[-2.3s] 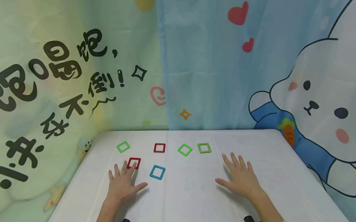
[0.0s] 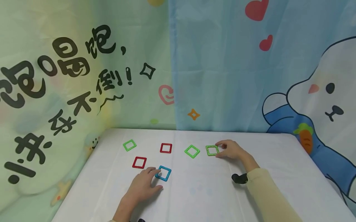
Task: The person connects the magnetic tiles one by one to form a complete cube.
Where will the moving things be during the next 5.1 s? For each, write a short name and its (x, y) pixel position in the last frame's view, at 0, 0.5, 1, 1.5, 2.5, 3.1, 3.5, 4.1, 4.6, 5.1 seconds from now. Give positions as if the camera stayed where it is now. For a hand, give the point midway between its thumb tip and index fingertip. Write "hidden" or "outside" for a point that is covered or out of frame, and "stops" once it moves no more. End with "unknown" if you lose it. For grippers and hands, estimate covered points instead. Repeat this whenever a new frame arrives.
green square magnetic tile: (212, 150) (213, 153) (210, 168) (208, 176) (205, 180) stops
left hand: (174, 174) (174, 173) (174, 174) (175, 175) (175, 174) (175, 174) (176, 173) (189, 156) (199, 149) (202, 151)
right hand: (224, 148) (225, 151) (223, 166) (222, 173) (219, 177) stops

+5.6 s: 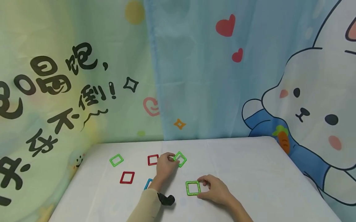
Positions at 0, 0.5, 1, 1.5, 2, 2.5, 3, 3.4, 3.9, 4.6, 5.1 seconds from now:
green square magnetic tile: (180, 159) (182, 164) (187, 172) (190, 175) (192, 177) (192, 178) (192, 179) (192, 178) (194, 180) (197, 182) (200, 184)
left hand: (190, 155) (190, 158) (194, 165) (197, 167) (199, 169) (199, 171) (199, 171) (199, 171) (201, 172) (202, 184) (200, 182)
right hand: (207, 182) (207, 183) (207, 183) (207, 182) (208, 183) (208, 183) (207, 182) (208, 173) (208, 176) (211, 178) (211, 185)

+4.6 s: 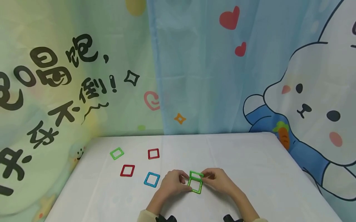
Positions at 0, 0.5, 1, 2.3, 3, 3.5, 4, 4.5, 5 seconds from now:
green square magnetic tile: (196, 176) (200, 178) (199, 181) stops
left hand: (201, 178) (200, 177) (200, 177) (198, 177) (198, 177) (183, 160) (166, 148) (166, 152) (166, 151)
right hand: (210, 172) (211, 180) (210, 182) (207, 181) stops

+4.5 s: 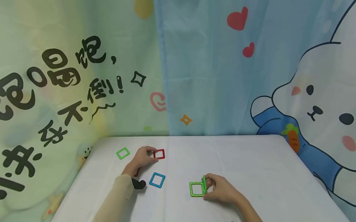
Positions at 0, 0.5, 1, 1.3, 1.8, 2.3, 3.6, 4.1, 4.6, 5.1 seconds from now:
red and green square magnetic tile: (159, 154) (159, 151) (166, 157) (173, 163) (180, 171) (189, 176) (196, 178) stops
left hand: (171, 153) (171, 151) (176, 152) (182, 158) (190, 165) (198, 169) (204, 173) (202, 178) (202, 178) (198, 176)
right hand: (212, 183) (212, 183) (212, 183) (212, 183) (212, 183) (212, 183) (211, 184) (212, 183) (213, 182) (213, 175)

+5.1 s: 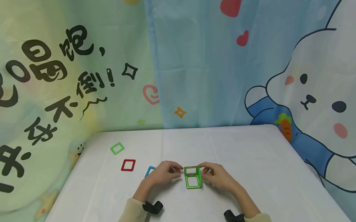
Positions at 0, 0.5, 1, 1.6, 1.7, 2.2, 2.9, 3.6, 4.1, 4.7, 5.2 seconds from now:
green square magnetic tile: (193, 182) (193, 184) (192, 186) (190, 183) (189, 181) (188, 181) (186, 181) stops
green square magnetic tile: (200, 177) (200, 180) (200, 183) (196, 182) (194, 182) (191, 183) (188, 184) (185, 186) stops
left hand: (194, 168) (188, 166) (184, 163) (174, 159) (173, 158) (169, 156) (165, 155) (141, 159) (143, 162) stops
right hand: (209, 167) (209, 168) (210, 171) (207, 172) (207, 172) (207, 173) (202, 170) (199, 172) stops

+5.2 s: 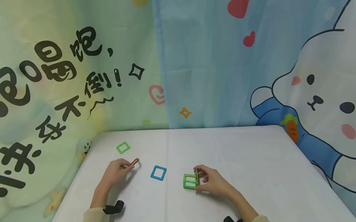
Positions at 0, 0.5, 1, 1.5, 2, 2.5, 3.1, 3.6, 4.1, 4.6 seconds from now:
red and green square magnetic tile: (134, 163) (139, 159) (143, 158) (144, 165) (155, 165) (171, 168) (181, 171) (183, 174) (185, 176) (186, 176)
left hand: (148, 163) (155, 160) (158, 159) (159, 153) (169, 157) (183, 159) (193, 162) (196, 164) (198, 165) (199, 166)

